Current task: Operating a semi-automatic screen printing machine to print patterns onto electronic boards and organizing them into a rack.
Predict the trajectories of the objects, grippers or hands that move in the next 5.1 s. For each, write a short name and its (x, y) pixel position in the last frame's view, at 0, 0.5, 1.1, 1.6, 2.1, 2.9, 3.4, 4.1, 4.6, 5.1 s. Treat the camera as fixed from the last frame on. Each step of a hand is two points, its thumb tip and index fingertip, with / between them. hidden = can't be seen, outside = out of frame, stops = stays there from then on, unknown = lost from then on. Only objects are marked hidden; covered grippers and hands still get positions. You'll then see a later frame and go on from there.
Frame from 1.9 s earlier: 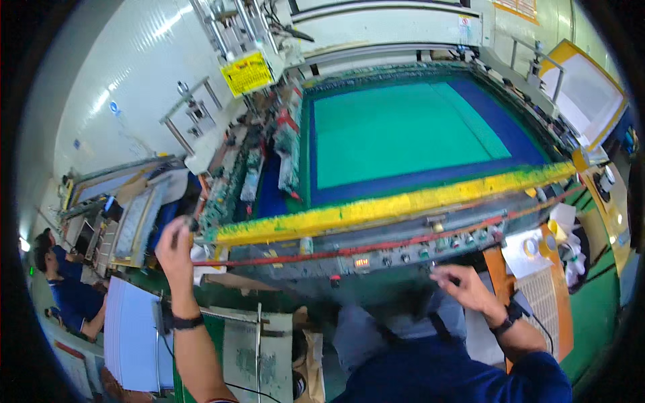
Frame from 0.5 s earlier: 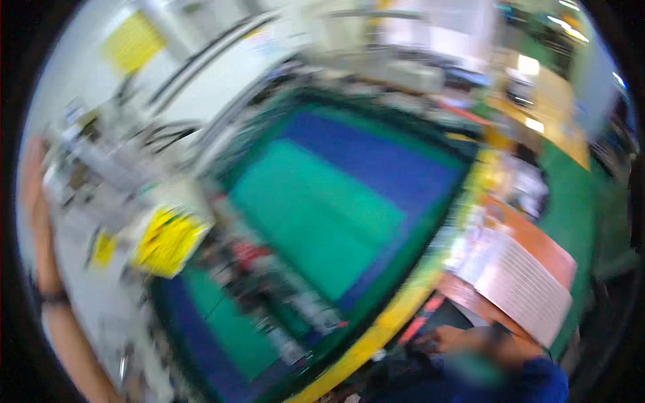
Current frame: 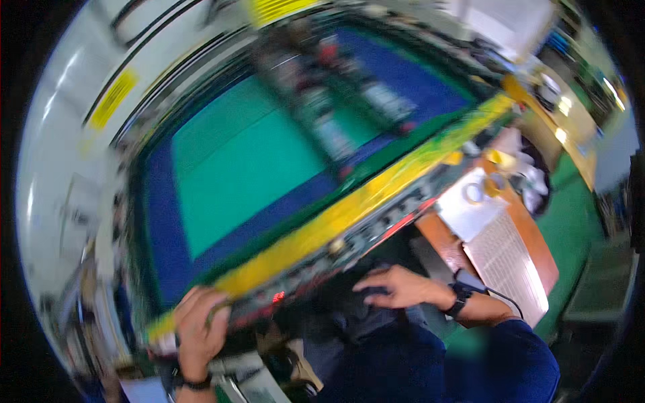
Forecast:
green-coated circuit board: hidden hidden hidden (273, 233) (282, 217) (299, 269) (299, 284) (275, 208) (270, 187) (261, 201)
left hand: (224, 311)/(220, 299) (251, 348)/(246, 341) (267, 341)/(265, 332) (219, 274)/(217, 268) (223, 239)/(222, 234) (221, 305)/(215, 294) (203, 313)/(201, 297) (231, 242)/(225, 232) (238, 237)/(233, 226) (228, 246)/(223, 236)
right hand: (367, 303)/(354, 289) (339, 270)/(315, 250) (343, 270)/(320, 257) (366, 262)/(358, 253) (386, 187)/(384, 177) (379, 196)/(365, 183) (392, 193)/(373, 188) (369, 153)/(368, 159) (375, 154)/(374, 158) (370, 159)/(369, 162)

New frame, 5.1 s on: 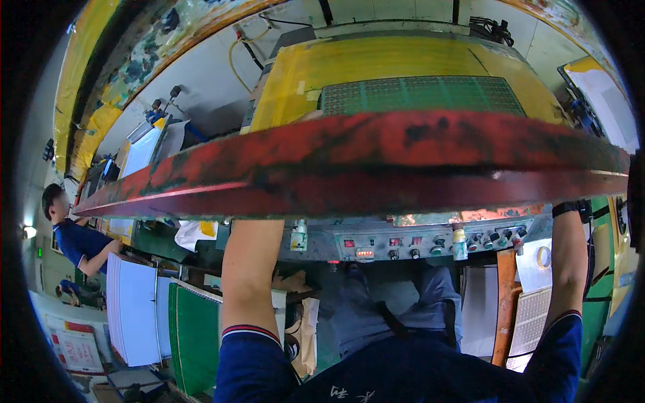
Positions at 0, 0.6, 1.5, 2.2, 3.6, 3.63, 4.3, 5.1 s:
green-coated circuit board: (421, 106) (440, 116) (443, 128) (460, 126) (441, 111) (442, 112) (447, 114) (492, 127)
copper-patterned circuit board: (530, 324) (530, 324) (530, 324) (530, 324) (530, 324) (530, 324) (530, 324) (549, 340)
left hand: (332, 142)/(332, 128) (347, 169)/(342, 160) (356, 158)/(350, 141) (340, 170)/(339, 155) (347, 164)/(345, 158) (346, 164)/(345, 158) (345, 168)/(343, 158) (425, 256)/(429, 250)
right hand: (556, 152)/(552, 154) (559, 155)/(554, 156) (553, 144)/(549, 143) (543, 237)/(541, 231) (554, 141)/(555, 140) (553, 141)/(554, 140) (551, 137)/(552, 135) (525, 306)/(533, 303)

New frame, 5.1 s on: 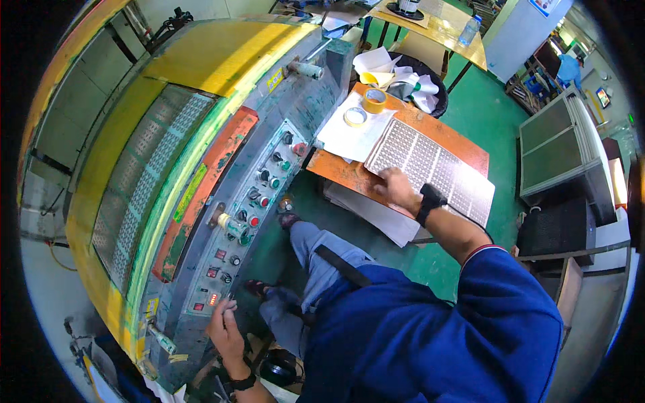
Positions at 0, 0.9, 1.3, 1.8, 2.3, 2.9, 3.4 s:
copper-patterned circuit board: (433, 173) (422, 260) hidden hidden hidden hidden hidden
left hand: (225, 313)/(224, 302) (337, 244)/(340, 230) (446, 174)/(451, 196) unknown
right hand: (375, 191)/(379, 179) (357, 312)/(346, 300) (516, 298)/(494, 268) (540, 125)/(515, 129) outside/(152, 351) (285, 401)/(228, 359) (345, 384)/(320, 347)

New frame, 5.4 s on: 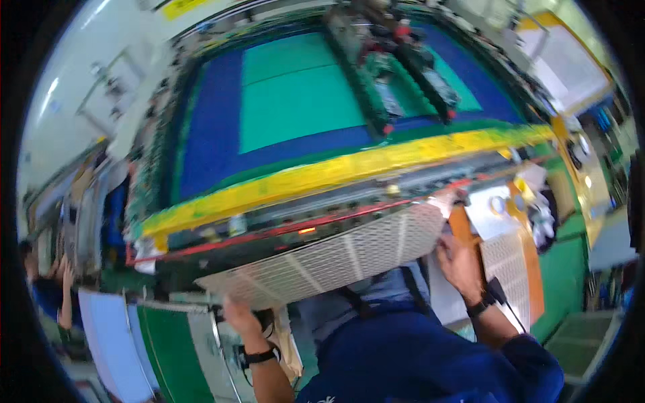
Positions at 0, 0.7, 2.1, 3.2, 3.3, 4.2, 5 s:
green-coated circuit board: hidden hidden (322, 176) (346, 166) (343, 166) (230, 241) (232, 241)
copper-patterned circuit board: (333, 262) (318, 257) (427, 180) (499, 169) (496, 170) (351, 152) (349, 153)
left hand: (232, 297)/(235, 287) (214, 293)/(219, 283) (280, 235)/(282, 229) (269, 167)/(269, 164) (262, 168)/(261, 164) (187, 311)/(187, 306) (188, 310)/(190, 307)
right hand: (443, 252)/(442, 243) (428, 248)/(427, 240) (512, 230)/(509, 223) (530, 214)/(530, 212) (526, 215)/(532, 208) (421, 140)/(419, 135) (421, 141)/(420, 139)

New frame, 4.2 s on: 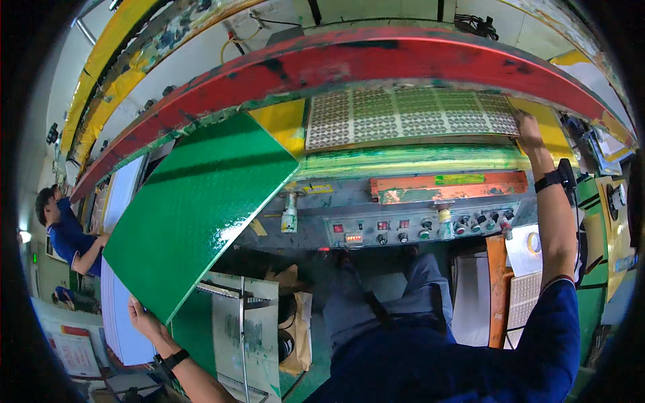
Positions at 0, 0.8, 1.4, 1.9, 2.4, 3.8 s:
green-coated circuit board: (197, 210) (202, 211) (200, 217) (200, 223) (198, 225) (191, 226)
copper-patterned circuit board: (413, 114) (409, 118) (411, 127) (410, 144) (413, 78) hidden
left hand: (134, 299)/(136, 292) (136, 298)/(140, 294) (139, 299)/(142, 294) (141, 301)/(143, 296) (142, 302)/(145, 298) (145, 313)/(144, 304)
right hand: (514, 110)/(510, 105) (513, 114)/(509, 112) (515, 118)/(512, 121) (512, 129)/(513, 128) (507, 130)/(508, 127) (275, 119)/(267, 120)

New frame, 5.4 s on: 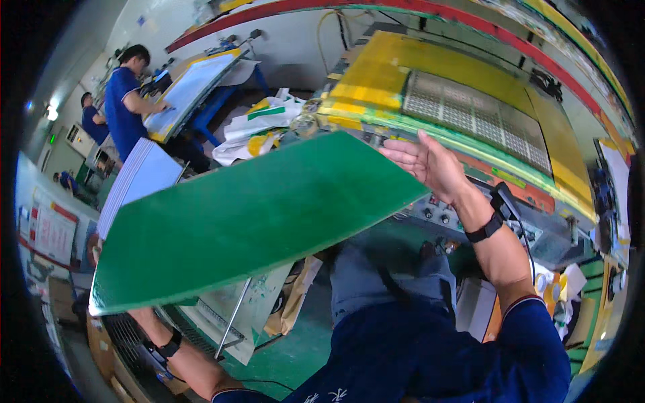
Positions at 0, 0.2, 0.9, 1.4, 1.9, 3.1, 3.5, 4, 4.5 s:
green-coated circuit board: (257, 220) (226, 203) (270, 210) (306, 169) (318, 166) (333, 162) (351, 134) (366, 146) (370, 149)
left hand: (130, 270)/(114, 252) (129, 284)/(113, 263) (166, 265)/(148, 253) (163, 251)/(164, 237) (174, 237)/(177, 214) (179, 221)/(174, 198) (171, 195)/(167, 176) (191, 184)/(200, 178) (197, 180)/(208, 174)
right hand: (420, 129)/(388, 145) (380, 154)/(358, 150) (409, 132)/(365, 145) (443, 150)/(407, 130) unknown

